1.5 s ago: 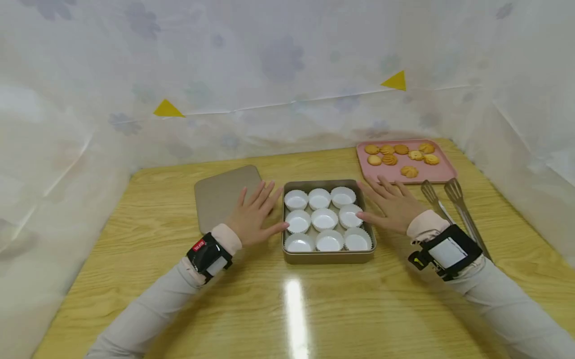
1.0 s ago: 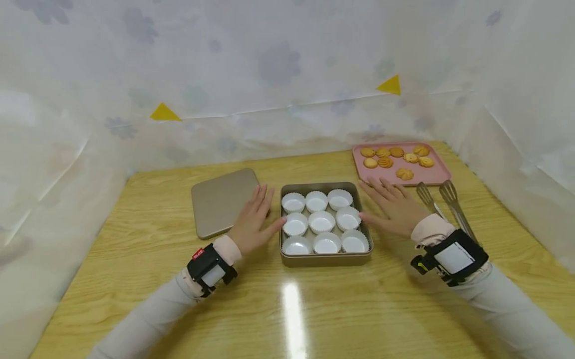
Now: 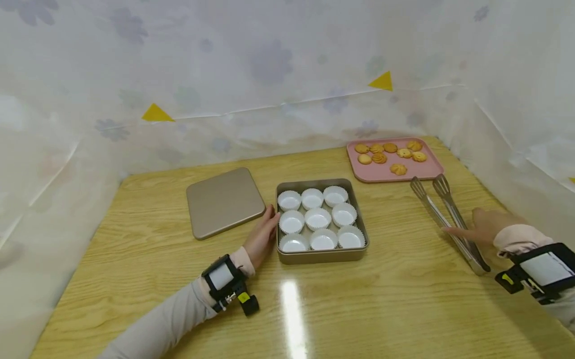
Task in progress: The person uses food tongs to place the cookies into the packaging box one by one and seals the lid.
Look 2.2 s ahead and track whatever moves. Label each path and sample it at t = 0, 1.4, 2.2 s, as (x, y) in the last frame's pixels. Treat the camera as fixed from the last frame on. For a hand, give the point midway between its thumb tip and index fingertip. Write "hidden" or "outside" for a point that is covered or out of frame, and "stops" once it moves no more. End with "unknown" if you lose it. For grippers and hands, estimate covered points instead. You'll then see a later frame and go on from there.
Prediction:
metal food tongs: (451, 220) (453, 183) hidden
right hand: (462, 232) (480, 197) unknown

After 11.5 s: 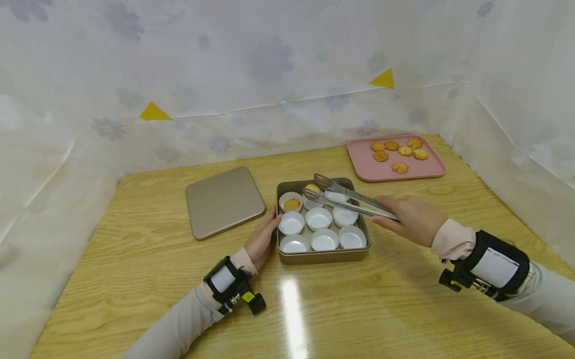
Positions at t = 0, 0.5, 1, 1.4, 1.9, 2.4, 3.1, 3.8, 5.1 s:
metal food tongs: (351, 199) (349, 203) (349, 203) (349, 203) (363, 192) (403, 173) (427, 175) stops
pale round cookie: (313, 189) (312, 194) (313, 195) (314, 198) stops
right hand: (375, 211) (371, 214) (371, 215) (371, 215) (384, 204) (419, 184) (444, 188) stops

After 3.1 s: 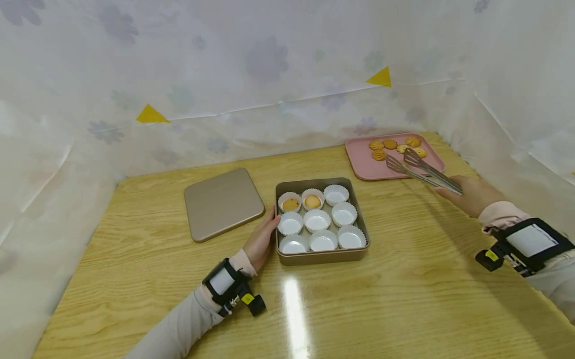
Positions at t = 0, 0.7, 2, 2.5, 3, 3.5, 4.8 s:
metal food tongs: (426, 174) (424, 174) (422, 173) (411, 171) (386, 189) (376, 197) (365, 200)
flower-shaped golden cookie: (400, 167) (400, 167) (396, 165) (377, 160) (347, 177) (337, 187) (334, 191)
right hand: (443, 186) (441, 190) (439, 189) (428, 184) (409, 205) (399, 209) (391, 215)

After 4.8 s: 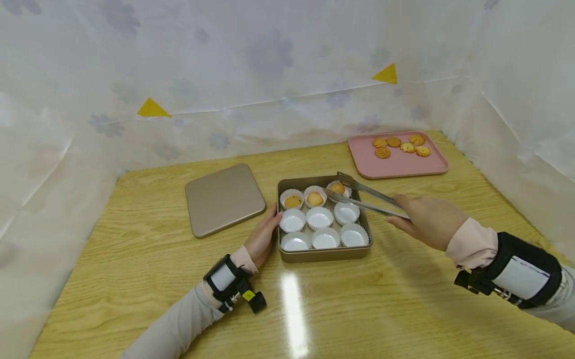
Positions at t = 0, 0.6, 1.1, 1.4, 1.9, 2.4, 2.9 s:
metal food tongs: (369, 198) (369, 199) (370, 197) (380, 177) (405, 159) (410, 162) (404, 160)
right hand: (395, 214) (396, 215) (393, 210) (398, 190) (421, 170) (427, 172) (421, 174)

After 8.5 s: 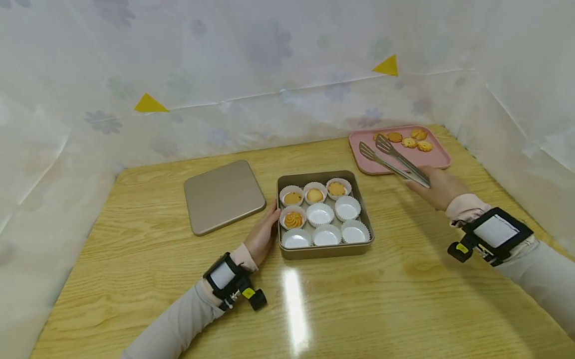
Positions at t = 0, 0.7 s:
metal food tongs: (396, 163) (403, 153)

